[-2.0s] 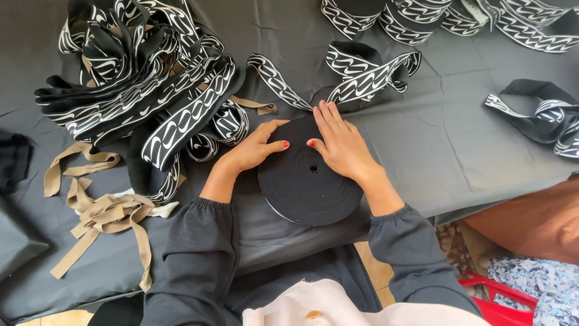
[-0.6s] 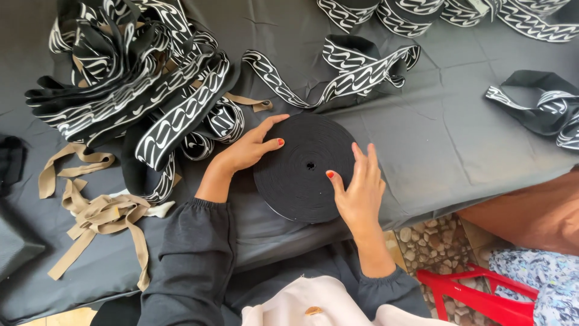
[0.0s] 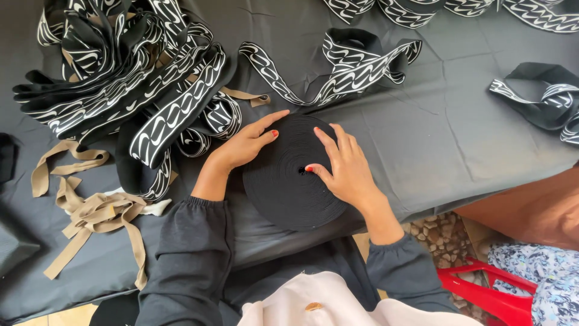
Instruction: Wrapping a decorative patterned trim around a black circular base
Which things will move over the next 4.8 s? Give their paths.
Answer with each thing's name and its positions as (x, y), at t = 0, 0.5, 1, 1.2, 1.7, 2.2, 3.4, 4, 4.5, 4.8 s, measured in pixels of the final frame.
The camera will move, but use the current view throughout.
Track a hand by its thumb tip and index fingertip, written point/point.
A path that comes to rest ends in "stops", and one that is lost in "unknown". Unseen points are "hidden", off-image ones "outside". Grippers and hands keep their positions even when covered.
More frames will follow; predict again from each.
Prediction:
black and white patterned trim strip: (351, 77) (350, 81) (350, 81) (352, 81) (350, 81) (342, 84) (344, 64) (360, 63) (369, 73) (369, 73)
left hand: (276, 134)/(289, 113) (276, 133)/(291, 115) (277, 133)/(289, 115) (279, 134)/(292, 115) (278, 138)/(287, 114) (285, 144)/(296, 118) stops
right hand: (308, 166)/(318, 129) (301, 162)/(301, 123) (315, 157)/(334, 118) (324, 171)/(342, 143) (328, 154)/(339, 127) (315, 154)/(313, 125) (372, 60)/(418, 13) (319, 110)/(328, 106) (344, 130)/(352, 96) (307, 149)/(322, 108)

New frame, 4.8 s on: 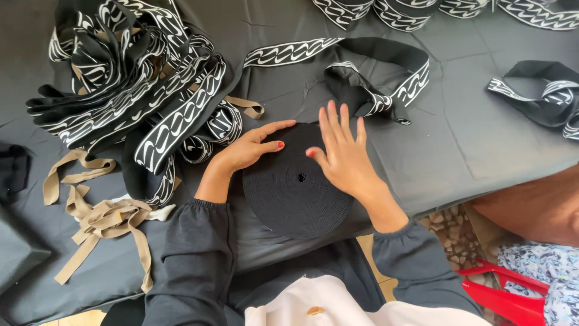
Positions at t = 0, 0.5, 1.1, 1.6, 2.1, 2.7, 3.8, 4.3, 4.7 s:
left hand: (284, 145)/(295, 123) (279, 146)/(268, 100) (286, 146)/(297, 123) (281, 150)/(289, 128) (280, 146)/(290, 120) (278, 140)/(293, 125) (278, 133)/(295, 127) (285, 125)/(293, 112) (301, 119)/(317, 108)
right hand: (307, 151)/(321, 112) (275, 153)/(274, 109) (327, 171)/(349, 134) (330, 183)/(362, 154) (321, 166)/(335, 120) (299, 162)/(314, 109) (313, 164)/(319, 136) (296, 154)/(290, 128) (296, 152)/(289, 127)

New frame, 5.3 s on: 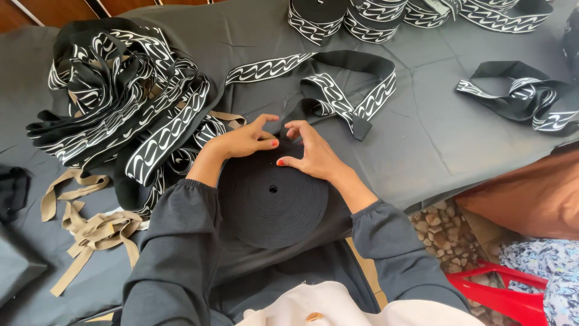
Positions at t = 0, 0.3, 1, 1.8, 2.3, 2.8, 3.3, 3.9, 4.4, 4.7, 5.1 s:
black and white patterned trim strip: (335, 91) (332, 90) (332, 90) (332, 90) (332, 90) (332, 90) (329, 94) (323, 94) stops
left hand: (274, 143)/(277, 122) (273, 145)/(279, 139) (255, 137)/(257, 99) (275, 162)/(261, 131) (284, 170)/(273, 138) (272, 159)/(265, 139) (256, 146)/(270, 134) (256, 144)/(271, 134) (255, 146)/(272, 134) (253, 145)/(268, 134) (260, 149)/(270, 131)
right hand: (278, 164)/(286, 128) (283, 173)/(299, 134) (265, 169)/(272, 136) (276, 167)/(276, 128) (284, 183)/(297, 151) (300, 180)/(320, 148) (287, 163)/(287, 121) (254, 202)/(262, 155) (271, 212)/(276, 177) (273, 217)/(272, 180) (286, 208)/(275, 179)

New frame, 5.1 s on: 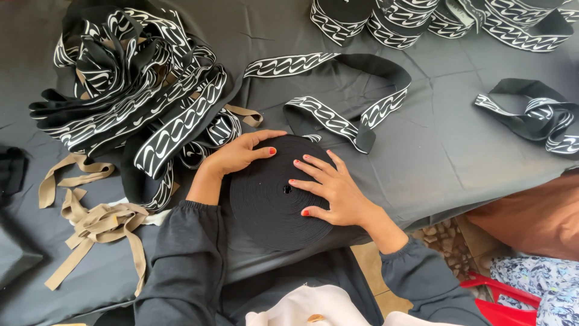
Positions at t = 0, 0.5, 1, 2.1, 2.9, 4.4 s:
black and white patterned trim strip: (344, 103) (343, 103) (345, 104) (355, 101) (387, 81) (387, 81)
right hand: (300, 215)/(290, 183) (329, 146)/(324, 133) (321, 143)/(326, 144) (327, 123)/(327, 122) (370, 124)/(366, 107) (294, 175)/(304, 139)

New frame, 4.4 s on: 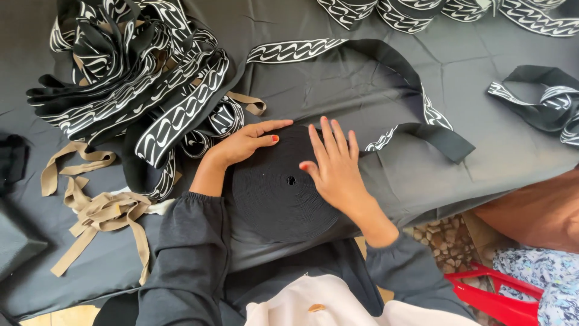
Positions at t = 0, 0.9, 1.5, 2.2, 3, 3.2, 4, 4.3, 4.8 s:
left hand: (278, 139)/(291, 123) (275, 138)/(290, 120) (280, 140)/(291, 121) (279, 139)/(290, 120) (279, 142)/(285, 116) (279, 143)/(285, 117) (285, 152)/(292, 124) (285, 153)/(291, 124) (281, 151)/(287, 120)
right hand: (300, 165)/(311, 128) (301, 195)/(299, 171) (290, 163)/(299, 124) (266, 244)/(252, 201) (298, 179)/(313, 133) (298, 175)/(311, 137) (297, 166)/(306, 127) (304, 181)/(315, 153) (300, 171)/(291, 149)

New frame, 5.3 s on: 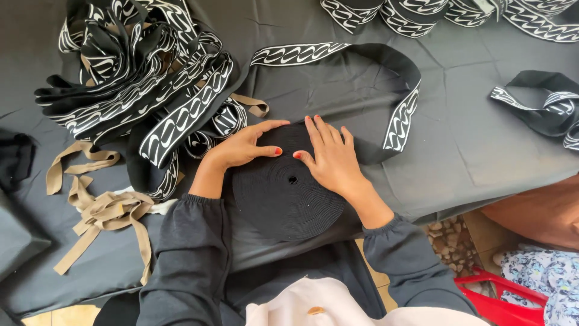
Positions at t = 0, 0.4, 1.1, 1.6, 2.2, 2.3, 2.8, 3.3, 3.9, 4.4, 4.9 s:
black and white patterned trim strip: (396, 60) (398, 58) (398, 61) (395, 60) (394, 60) (395, 60) (394, 58) (386, 59) (385, 56) (377, 56) (375, 55)
right hand: (295, 152)/(308, 119) (285, 184)/(293, 142) (291, 247)/(270, 200) (291, 155)/(306, 108) (305, 159)/(318, 125) (307, 161)/(323, 126) (278, 220)/(278, 173) (296, 204)/(286, 155) (287, 201)/(298, 161) (293, 208)/(284, 165) (288, 194)/(292, 148)

